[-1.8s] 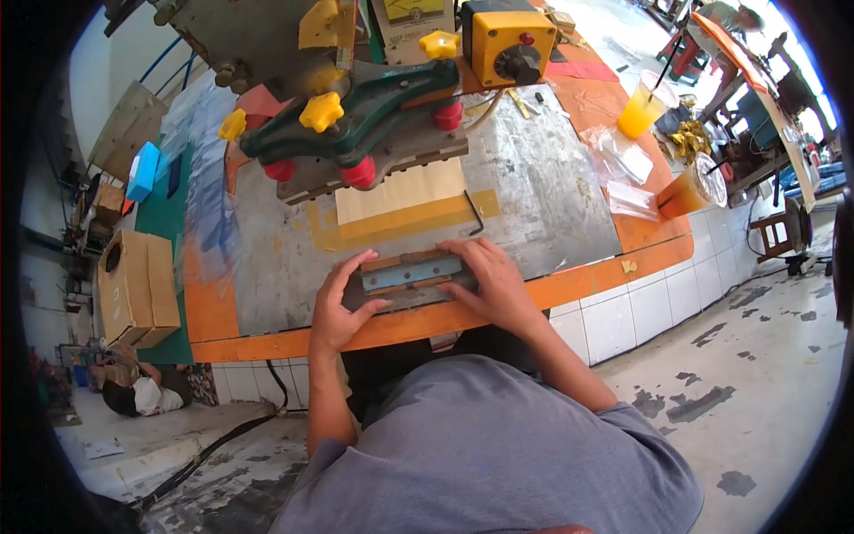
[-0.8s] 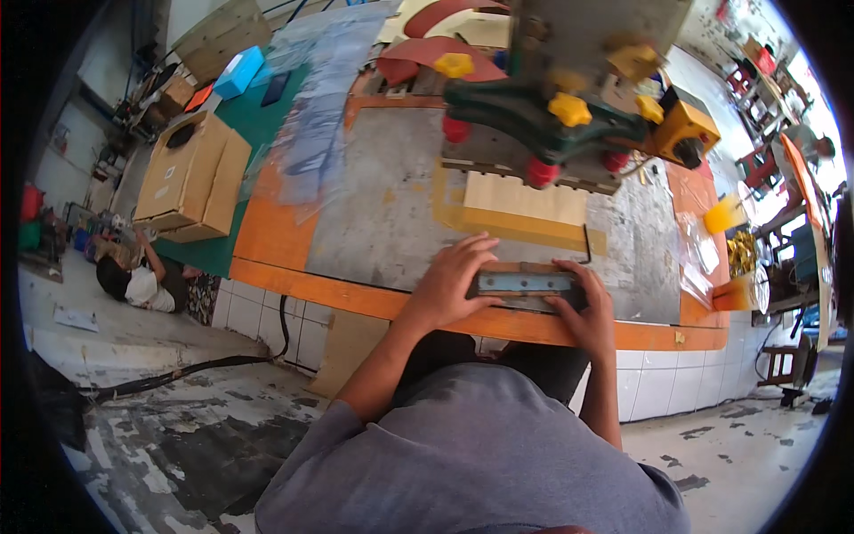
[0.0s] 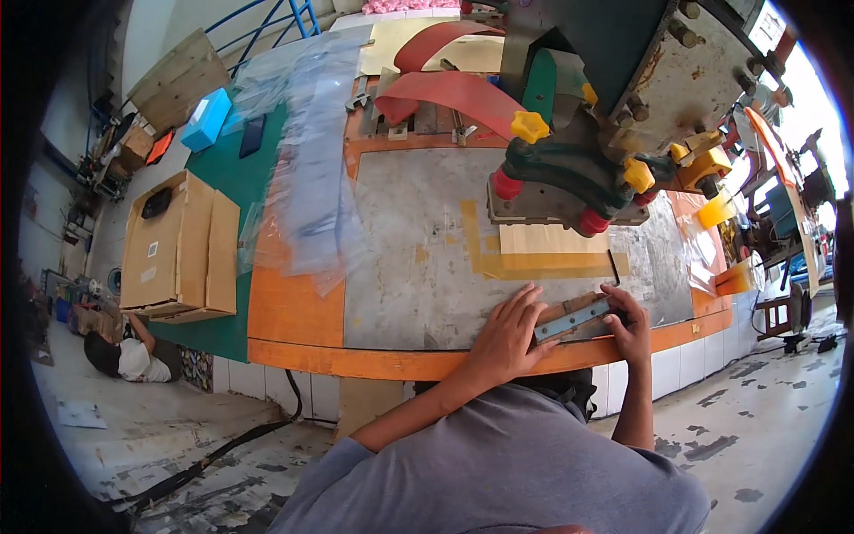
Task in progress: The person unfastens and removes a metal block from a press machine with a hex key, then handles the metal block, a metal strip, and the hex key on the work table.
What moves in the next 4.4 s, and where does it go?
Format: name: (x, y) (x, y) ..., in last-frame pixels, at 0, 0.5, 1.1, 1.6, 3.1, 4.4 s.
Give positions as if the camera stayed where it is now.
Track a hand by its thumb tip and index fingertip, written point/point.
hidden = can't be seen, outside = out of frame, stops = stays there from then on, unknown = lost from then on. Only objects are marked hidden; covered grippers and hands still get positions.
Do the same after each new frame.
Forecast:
metal block with blue top strip: (572, 319) (560, 317) (549, 311) (554, 313) (558, 312) (565, 324)
left hand: (552, 342)/(544, 305) (542, 337)/(535, 304) (532, 331)/(526, 292) (536, 329)/(528, 289) (533, 309)/(526, 301) (545, 321)/(535, 314)
right hand: (600, 319)/(606, 289) (590, 318)/(594, 291) (584, 319)/(591, 296) (583, 327)/(591, 305) (591, 311)/(596, 298) (594, 316)/(600, 309)

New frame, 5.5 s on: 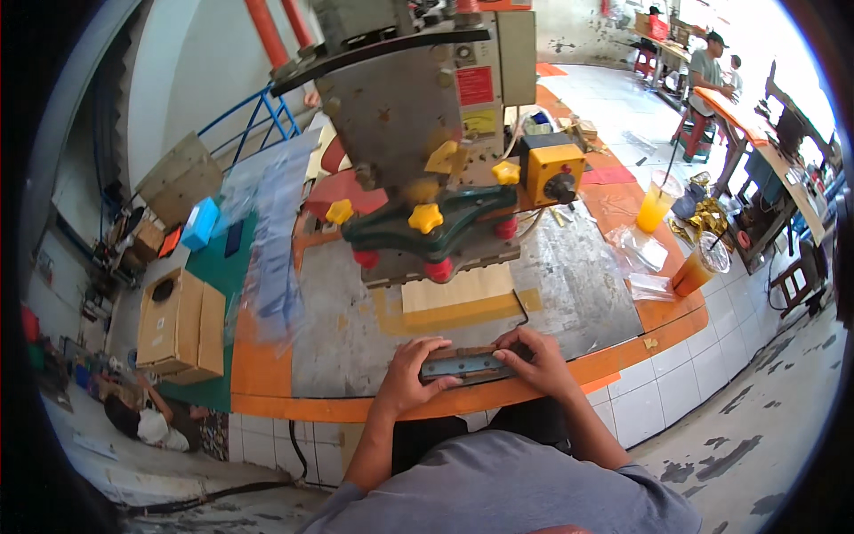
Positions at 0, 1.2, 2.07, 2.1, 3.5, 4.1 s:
left hand: (457, 380)/(447, 343) (443, 381)/(426, 342) (458, 379)/(444, 333) (458, 379)/(445, 333) (455, 381)/(443, 344) (449, 374)/(438, 343)

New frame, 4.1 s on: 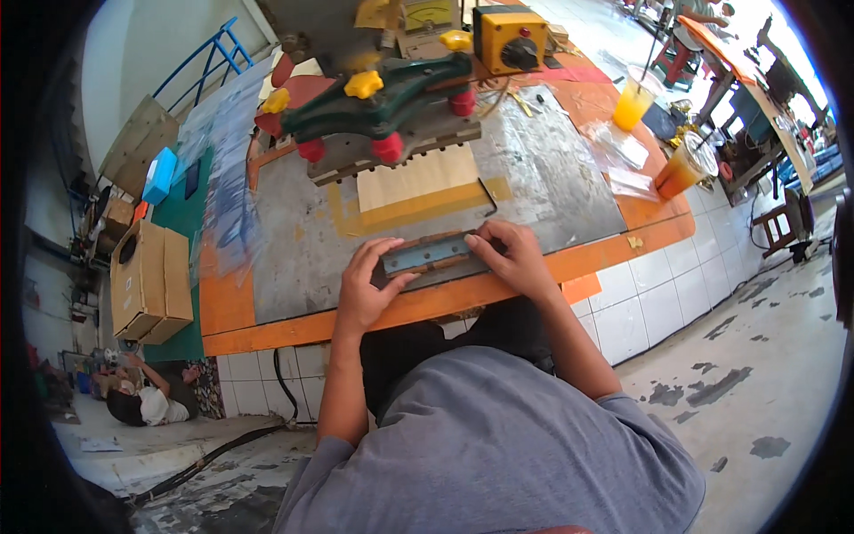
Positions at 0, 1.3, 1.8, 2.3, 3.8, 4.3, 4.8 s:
metal block with blue top strip: (427, 254) (428, 249) (423, 253) (435, 256) (419, 171) stops
left hand: (414, 276)/(399, 242) (415, 270)/(391, 227) (411, 274)/(384, 232) (420, 282)/(392, 234) (395, 180)/(380, 169) (394, 183)/(374, 166) (394, 174)/(371, 157)
right hand: (472, 239)/(487, 245) (473, 237)/(479, 229) (470, 244)/(472, 233) (481, 240)/(480, 229) (461, 164)/(457, 148) (466, 164)/(459, 145) (468, 161)/(461, 143)

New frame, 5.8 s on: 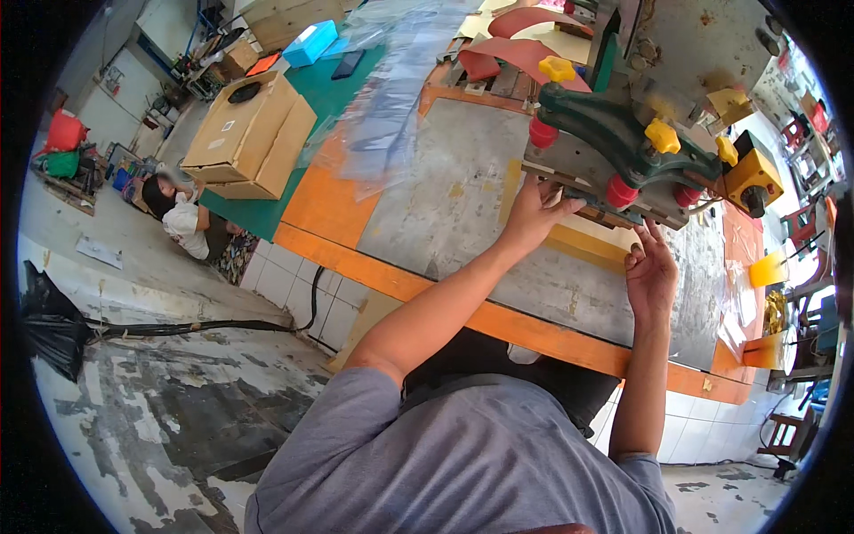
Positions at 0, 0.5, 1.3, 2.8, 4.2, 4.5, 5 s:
left hand: (579, 203)/(561, 166) (579, 201)/(563, 169) (576, 202)/(559, 172) (576, 201)/(562, 171) (568, 229)/(554, 202) (571, 231)/(556, 198) (575, 226)/(555, 187)
right hand: (654, 238)/(647, 217) (660, 240)/(646, 220) (662, 244)/(648, 222) (655, 244)/(643, 228) (635, 258)/(637, 234) (627, 258)/(632, 233) (634, 256)/(628, 231)

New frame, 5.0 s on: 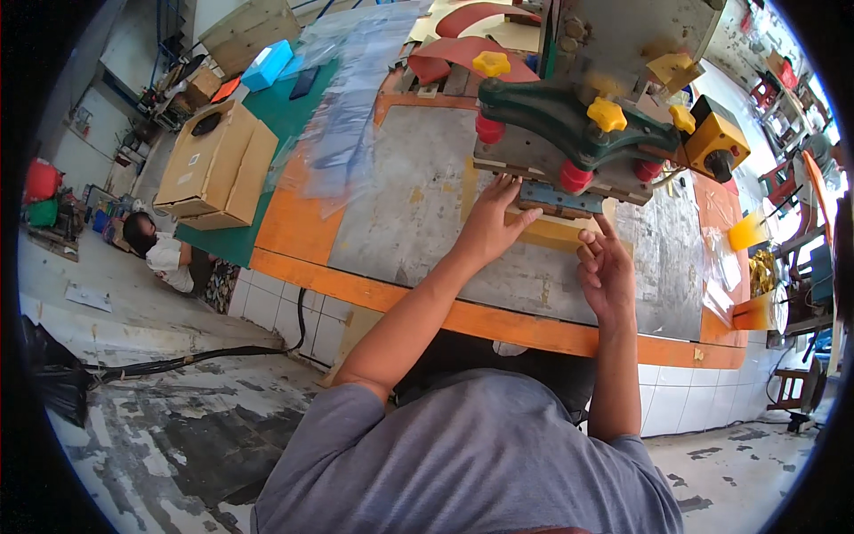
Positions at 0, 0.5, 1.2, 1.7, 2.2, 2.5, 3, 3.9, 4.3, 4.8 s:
left hand: (540, 215)/(516, 178) (541, 220)/(515, 178) (538, 221)/(519, 181) (542, 207)/(523, 176) (546, 211)/(527, 178) (547, 214)/(529, 179) (551, 216)/(535, 174) (550, 222)/(535, 179) (548, 223)/(534, 178) (549, 220)/(529, 184)

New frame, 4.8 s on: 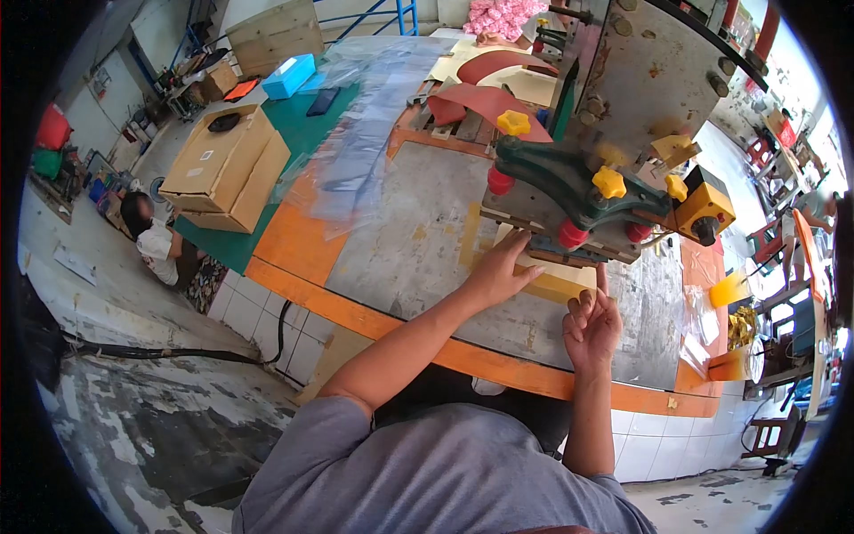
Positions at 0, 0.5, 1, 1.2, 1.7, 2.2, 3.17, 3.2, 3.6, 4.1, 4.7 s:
black hex key: hidden hidden hidden hidden hidden hidden (600, 303) (601, 300) (596, 303) (605, 304) (606, 321)
left hand: (541, 270)/(526, 234) (542, 273)/(526, 233) (540, 270)/(527, 232) (539, 272)/(527, 233) (541, 274)/(527, 233) (540, 272)/(525, 231) (524, 265)/(514, 227) (525, 267)/(516, 228) (533, 272)/(523, 228) (542, 279)/(533, 231) (540, 285)/(539, 237)
right hand: (603, 293)/(598, 262) (605, 294)/(600, 262) (606, 292)/(598, 264) (605, 293)/(595, 264) (598, 291)/(596, 265) (584, 298)/(585, 271) (606, 315)/(614, 306) (603, 316)/(612, 308) (606, 319)/(615, 317) (618, 319)/(624, 318) (621, 326)/(625, 315)

